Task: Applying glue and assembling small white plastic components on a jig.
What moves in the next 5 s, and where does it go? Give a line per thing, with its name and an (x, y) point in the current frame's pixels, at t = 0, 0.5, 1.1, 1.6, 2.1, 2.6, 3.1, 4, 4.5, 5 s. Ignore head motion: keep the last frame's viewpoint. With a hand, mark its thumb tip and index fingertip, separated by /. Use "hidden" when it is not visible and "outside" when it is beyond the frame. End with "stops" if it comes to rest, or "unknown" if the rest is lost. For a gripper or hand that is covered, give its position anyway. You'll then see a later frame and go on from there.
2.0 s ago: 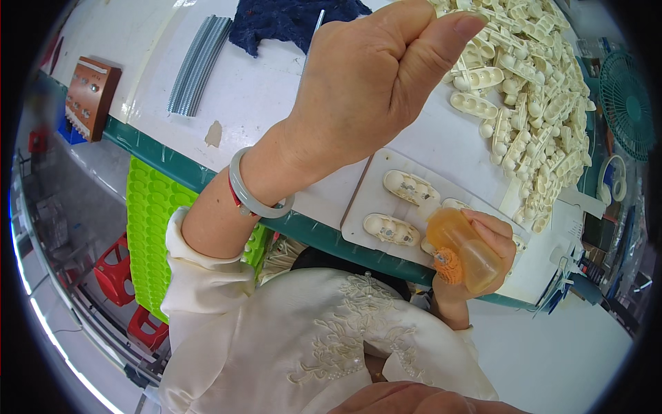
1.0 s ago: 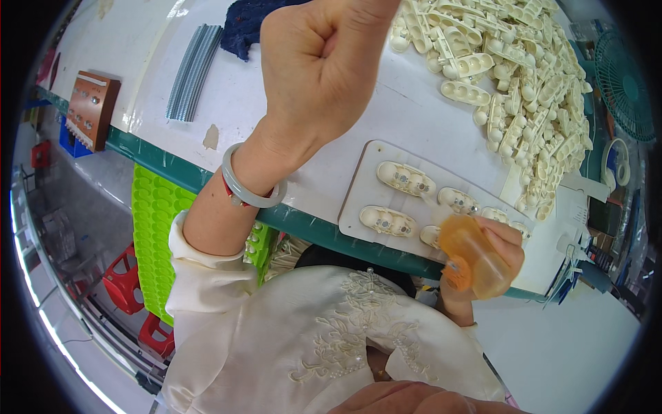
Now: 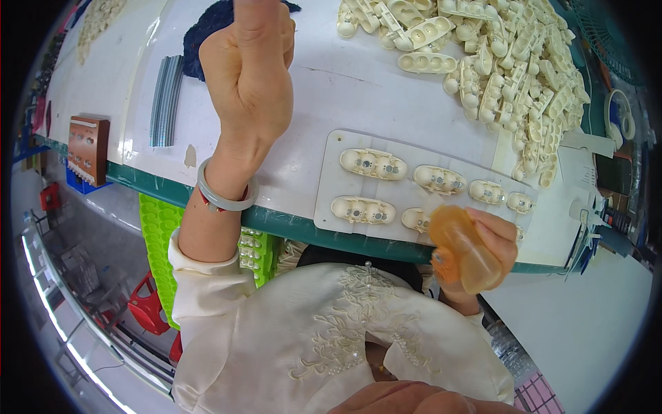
orange glue squeeze bottle: (463, 246) (479, 247) (481, 248) (486, 257) (491, 257) (505, 263) (487, 252) (503, 257) (508, 256) (515, 262)
left hand: outside/(244, 69) (315, 10)/(259, 65) (316, 5)/(257, 55) outside/(247, 62) outside/(258, 31) outside/(293, 23) outside/(282, 58) outside/(230, 55) outside outside/(252, 43)
right hand: (431, 246)/(476, 226) (452, 243)/(491, 227) (449, 251)/(493, 229) (456, 260)/(497, 239) (463, 254)/(500, 240) (480, 265)/(514, 246) (449, 262)/(500, 236) (478, 259)/(513, 243) (491, 253)/(514, 242) (501, 256)/(521, 249)

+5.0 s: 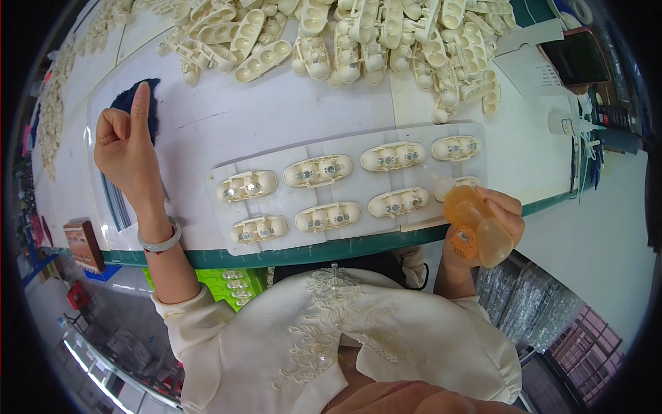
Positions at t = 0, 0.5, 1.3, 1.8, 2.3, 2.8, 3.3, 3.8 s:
orange glue squeeze bottle: (476, 224) (477, 221) (490, 216) (497, 214) (509, 214) (513, 213) (484, 250) (343, 268)
left hand: (136, 86)/(127, 140) (91, 107)/(120, 145) (119, 98)/(147, 98) (97, 103)/(141, 113) (128, 88)/(122, 133) (129, 91)/(119, 141) (137, 87)/(125, 136) (61, 125)/(107, 142)
right hand: (450, 223)/(482, 204) (455, 218)/(485, 203) (476, 206)/(501, 200) (487, 209)/(504, 195) (497, 207)/(515, 196) (512, 209)/(518, 195) (466, 274)/(499, 228) (326, 279)/(343, 251)

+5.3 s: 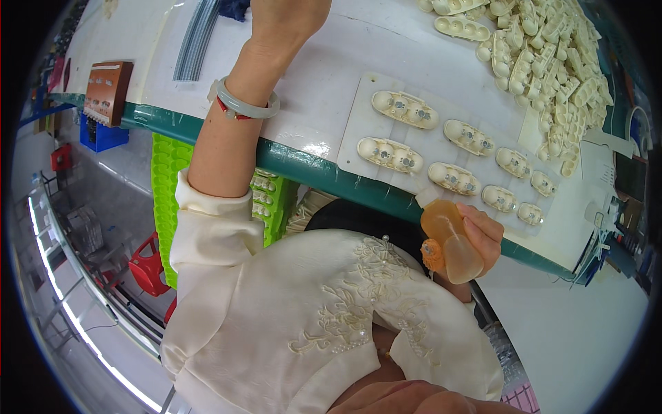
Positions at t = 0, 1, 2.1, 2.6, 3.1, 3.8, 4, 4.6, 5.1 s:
orange glue squeeze bottle: (451, 239) (474, 255) (472, 251) (479, 257) (483, 256) (503, 264) (506, 260) (506, 262) (512, 264)
right hand: (428, 240)/(466, 223) (444, 259)/(491, 245) (443, 248)/(482, 236) (451, 253)/(492, 241) (471, 250)/(493, 240) (483, 253)/(515, 250) (486, 259)/(513, 246) (490, 254)/(514, 247) (500, 257)/(520, 250)

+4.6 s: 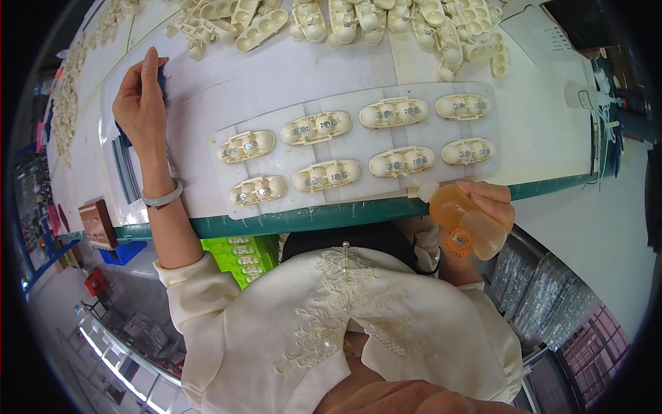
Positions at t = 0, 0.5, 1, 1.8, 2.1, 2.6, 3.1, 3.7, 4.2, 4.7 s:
orange glue squeeze bottle: (467, 218) (479, 216) (482, 216) (503, 214) (514, 211) (513, 213) (520, 209) (513, 213) (534, 203) (586, 119)
left hand: (153, 53)/(163, 60) (138, 58)/(140, 46) (113, 68)/(149, 77) (143, 61)/(134, 59) (143, 61)/(135, 58) (147, 66)/(135, 68) (147, 67)/(137, 75) (152, 66)/(141, 67) (154, 63)/(145, 64) (103, 86)/(149, 90)
right hand: (438, 221)/(472, 195) (455, 217)/(486, 194) (455, 208)/(486, 195) (484, 207)/(508, 198) (506, 213)/(513, 186) (515, 216)/(515, 187) (519, 219)/(523, 186) (514, 216)/(520, 194) (547, 220)/(539, 186) (584, 120)/(600, 124)

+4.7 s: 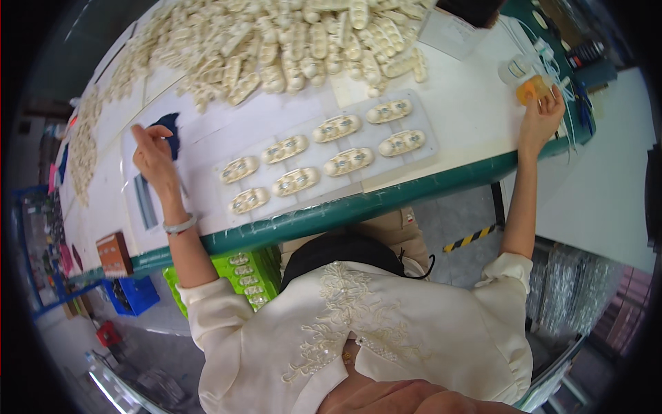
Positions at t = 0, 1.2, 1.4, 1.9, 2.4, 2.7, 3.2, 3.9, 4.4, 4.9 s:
white plastic pod component: (239, 170) (262, 147) (165, 169) (284, 349) (291, 341) (288, 343) hidden hidden (280, 354) (280, 354)
white plastic pod component: (248, 201) (248, 201) (248, 201) (248, 201) (248, 201) (248, 201) (248, 201) (258, 195) (258, 363) (276, 357)
white plastic pod component: (401, 143) (436, 138) (274, 286) (260, 322) (268, 335) stops
white plastic pod component: (349, 161) (349, 161) (349, 161) (349, 161) (349, 161) (349, 161) (349, 161) (365, 146) (267, 335) (273, 340)
left hand: (133, 126)/(167, 135) (256, 160)/(246, 143) (173, 172)/(161, 157) (292, 354)/(288, 352) (298, 339)/(285, 347) (294, 339)/(282, 348) (245, 296)/(225, 292) (257, 194)/(243, 185) (277, 354)/(269, 354) (294, 333)/(285, 339)
right hand: (531, 91)/(550, 87) (463, 138)/(462, 111) (322, 258)/(307, 238) (271, 305)/(263, 296) (285, 320)/(273, 312) (277, 284)/(271, 284) (423, 123)/(419, 91) (407, 123)/(395, 98) (285, 325)/(283, 310) (290, 327)/(285, 313)

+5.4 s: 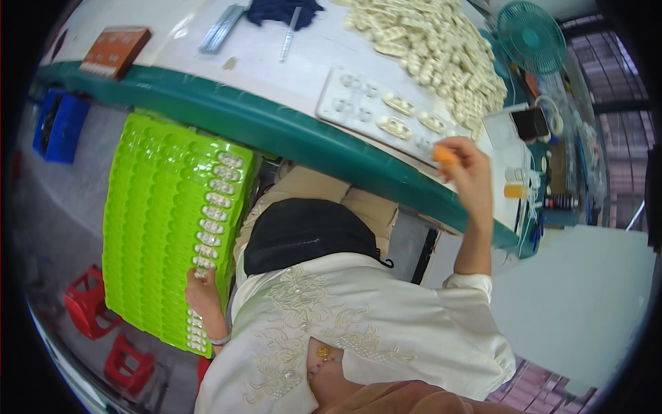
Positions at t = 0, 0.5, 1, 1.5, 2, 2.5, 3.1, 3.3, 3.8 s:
white plastic pod component: (468, 146) (468, 146) (468, 146) (468, 146) (468, 146) (468, 146) (468, 146) (470, 150) (495, 149)
white plastic pod component: (398, 103) (398, 103) (398, 103) (398, 103) (398, 103) (398, 103) (398, 103) (398, 103) (413, 109)
left hand: (213, 272)/(196, 270) (211, 280)/(208, 280) (204, 259)/(202, 263) (206, 259)/(203, 264) (206, 260)/(203, 262) (190, 262)/(189, 269) (376, 80)/(379, 76) (380, 76)/(405, 51) (399, 110)/(403, 96)
right hand: (444, 157)/(438, 148) (491, 162)/(487, 155) (488, 164)/(484, 157) (482, 164)/(477, 159) unknown

